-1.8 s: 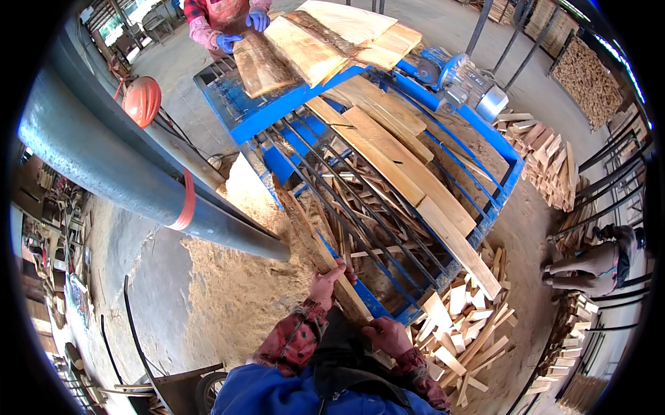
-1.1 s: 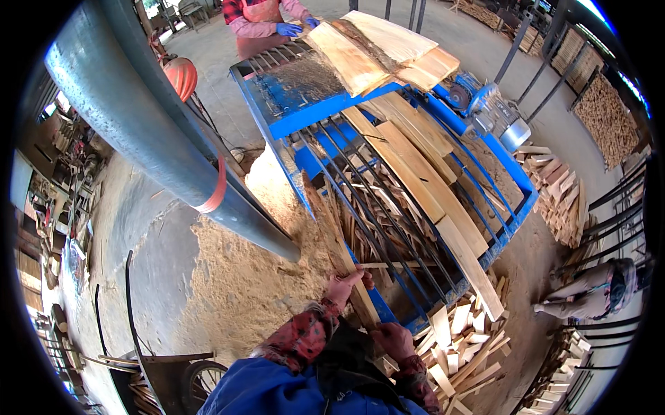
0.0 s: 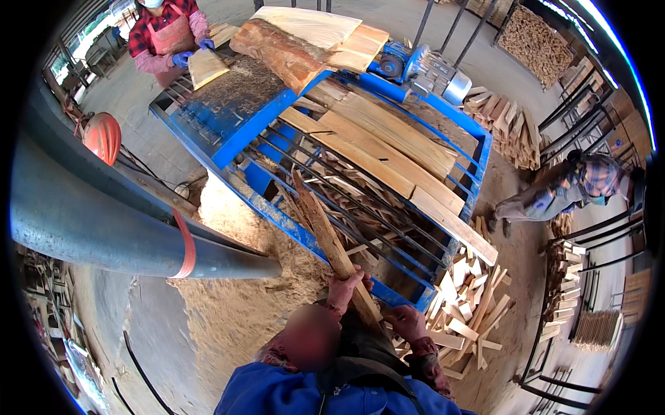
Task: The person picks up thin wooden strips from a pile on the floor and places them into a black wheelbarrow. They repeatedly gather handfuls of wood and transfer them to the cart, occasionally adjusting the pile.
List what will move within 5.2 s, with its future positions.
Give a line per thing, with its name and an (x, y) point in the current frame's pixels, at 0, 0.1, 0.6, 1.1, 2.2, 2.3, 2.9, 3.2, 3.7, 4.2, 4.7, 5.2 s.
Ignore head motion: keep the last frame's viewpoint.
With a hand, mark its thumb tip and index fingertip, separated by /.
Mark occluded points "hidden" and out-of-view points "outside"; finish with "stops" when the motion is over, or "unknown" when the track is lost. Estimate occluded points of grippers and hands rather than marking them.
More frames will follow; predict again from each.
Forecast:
long pointed bark-edged strip: (335, 249) (335, 251) (331, 254) (326, 266) (377, 227) (380, 223) hidden hidden hidden hidden hidden hidden
wide pale wooden board: (400, 130) (400, 130) (400, 130) (400, 130) (486, 162) (472, 166) (354, 247) (324, 258) (316, 251) stops
left hand: (360, 272)/(360, 269) (360, 273)/(360, 269) (356, 275)/(355, 270) (350, 275)/(349, 270) (409, 259)/(403, 246) (415, 258)/(408, 245) (385, 269)/(378, 259) (345, 262)/(346, 258) (328, 255)/(328, 253) (337, 257)/(335, 255) stops
right hand: (386, 318)/(393, 313) (388, 318)/(394, 313) (401, 309)/(402, 307) (479, 234)/(484, 227) (496, 219)/(510, 192) (489, 224)/(503, 194) (396, 257)/(396, 250) (389, 285)/(388, 269) (363, 315)/(368, 272) (363, 318)/(370, 277) (364, 317)/(368, 279) (367, 311)/(368, 279)

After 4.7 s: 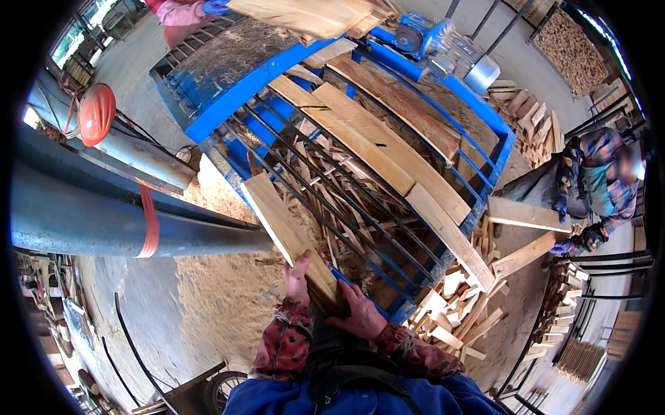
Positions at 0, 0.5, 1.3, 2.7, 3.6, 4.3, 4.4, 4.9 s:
wide pale wooden board: (293, 241) (293, 240) (296, 249) (297, 268) (289, 278) (295, 282) stops
left hand: (307, 253)/(310, 250) (308, 254)/(311, 251) (310, 256)/(312, 251) (306, 283)/(318, 281) (309, 301)/(309, 293) stops
right hand: (329, 321)/(342, 280) (333, 316)/(342, 281) (394, 232)/(397, 214) (324, 341)/(329, 310) (318, 340)/(329, 317) (341, 323)/(345, 305) (345, 320)/(348, 302) (432, 204)/(438, 195)

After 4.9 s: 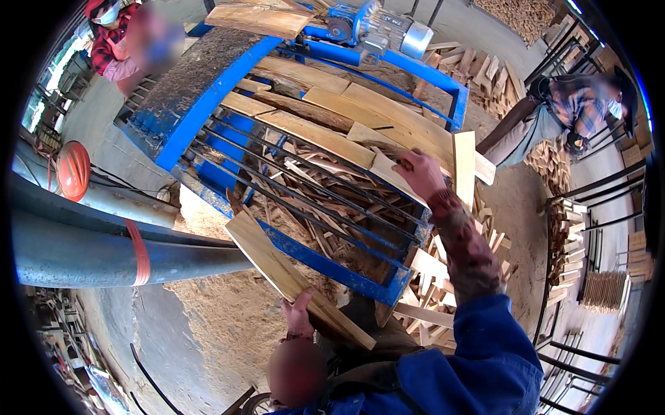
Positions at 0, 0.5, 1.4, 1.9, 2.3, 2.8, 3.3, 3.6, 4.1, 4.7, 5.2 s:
wide pale wooden board: (286, 278) (276, 285) (262, 243) (265, 247) (263, 246) (263, 248) (250, 244) (251, 246) (248, 250) (240, 251) (235, 264)
short pale wood offcut: (374, 137) (369, 132) (296, 267) (287, 271) (286, 271) (284, 273) (273, 278) (278, 287) (266, 285) (255, 288) (247, 304)
brown bark-covered slab: (306, 111) (306, 111) (306, 111) (306, 111) (303, 109) (321, 139) (286, 263) (288, 271) (272, 278) (264, 280) (264, 290)
flat tan wooden slat: hidden hidden hidden hidden hidden hidden hidden (412, 313) (412, 313) (420, 326) hidden
left hand: (309, 291)/(305, 284) (307, 301)/(299, 292) (309, 281)/(302, 271) (311, 280)/(298, 272) (313, 282)/(299, 274) (311, 284)/(300, 276) (289, 289)/(290, 275) (292, 298)/(296, 283) (278, 297)/(289, 287) (266, 301)/(277, 294) (266, 318)/(264, 304)
right hand: (398, 169)/(402, 159) (393, 145)/(391, 134) (324, 299)/(324, 274) (364, 146)/(370, 131) (341, 120)/(349, 117) (397, 166)/(394, 173) (343, 316)/(345, 315) (332, 341)/(339, 332) (427, 308)/(423, 319) (427, 325)/(431, 325) (424, 301)/(422, 301)

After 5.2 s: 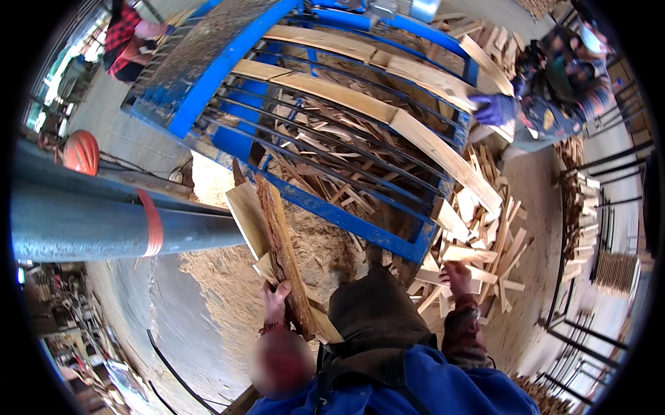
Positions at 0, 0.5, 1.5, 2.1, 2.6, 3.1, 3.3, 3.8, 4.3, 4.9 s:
wide pale wooden board: (253, 228) (246, 269) (259, 405) outside outside hidden hidden hidden hidden hidden
short pale wood offcut: (266, 269) (261, 299) (270, 403) hidden hidden hidden hidden hidden hidden hidden
brown bark-covered slab: (284, 254) (261, 293) (259, 406) outside hidden hidden hidden hidden hidden hidden
left hand: (286, 283)/(284, 270) (275, 310)/(272, 295) (270, 398)/(273, 392) outside outside/(238, 411) (278, 360)/(285, 358) (295, 341)/(300, 339) (323, 298)/(327, 296) (306, 281)/(310, 281) (279, 269)/(282, 269)
right hand: (448, 264)/(445, 264) (409, 267)/(410, 266) (334, 271)/(336, 270) (333, 311)/(334, 309) (355, 305)/(358, 302) (361, 299)/(364, 298) (357, 300)/(361, 299) (368, 270)/(371, 266) (350, 268)/(356, 264) (328, 254)/(333, 253)

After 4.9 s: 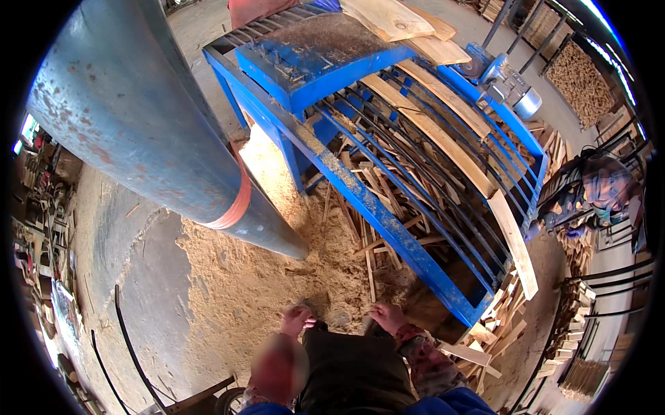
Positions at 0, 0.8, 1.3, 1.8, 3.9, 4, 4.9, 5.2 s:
bundle of thin wooden strips: hidden (371, 216) (371, 216) (371, 216) (361, 244) stops
long pale wooden stick: hidden hidden (382, 242) (382, 242) (382, 242) (382, 242) (417, 252) (400, 222)
left hand: (308, 310)/(310, 310) (323, 275)/(322, 273) (330, 248)/(324, 249) (326, 229)/(320, 224) (360, 251)/(357, 250) stops
right hand: (369, 313)/(373, 312) (376, 261)/(380, 262) (386, 245)/(392, 250) (384, 231)/(384, 232) (378, 252)/(382, 253) (377, 254)/(382, 255) (426, 250)/(430, 251) (397, 233)/(403, 226)

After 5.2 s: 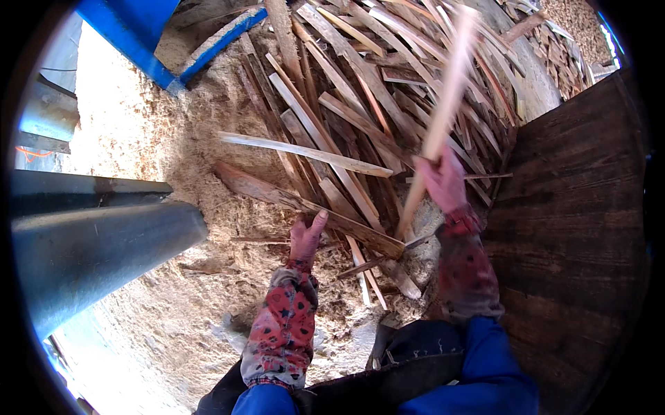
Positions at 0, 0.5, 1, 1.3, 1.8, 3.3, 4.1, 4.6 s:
bundle of thin wooden strips: (330, 197) (328, 188) (339, 179) (345, 180) (338, 195) (340, 255) (350, 334) (369, 401)
long pale wooden stick: (442, 124) (353, 117) hidden hidden hidden hidden hidden hidden
left hand: (323, 212)/(319, 213) (323, 209)/(319, 209) (325, 199)/(317, 204) (325, 196)/(319, 195) (330, 212)/(328, 210) (315, 244)/(318, 228) (292, 348)/(325, 323) outside/(368, 399)
right hand: (423, 156)/(434, 139) (389, 123)/(398, 127) (372, 148)/(388, 141) (372, 156)/(377, 158) (370, 190)/(372, 184) (367, 233)/(372, 208) (374, 328)/(389, 290) (394, 407)/(409, 366)

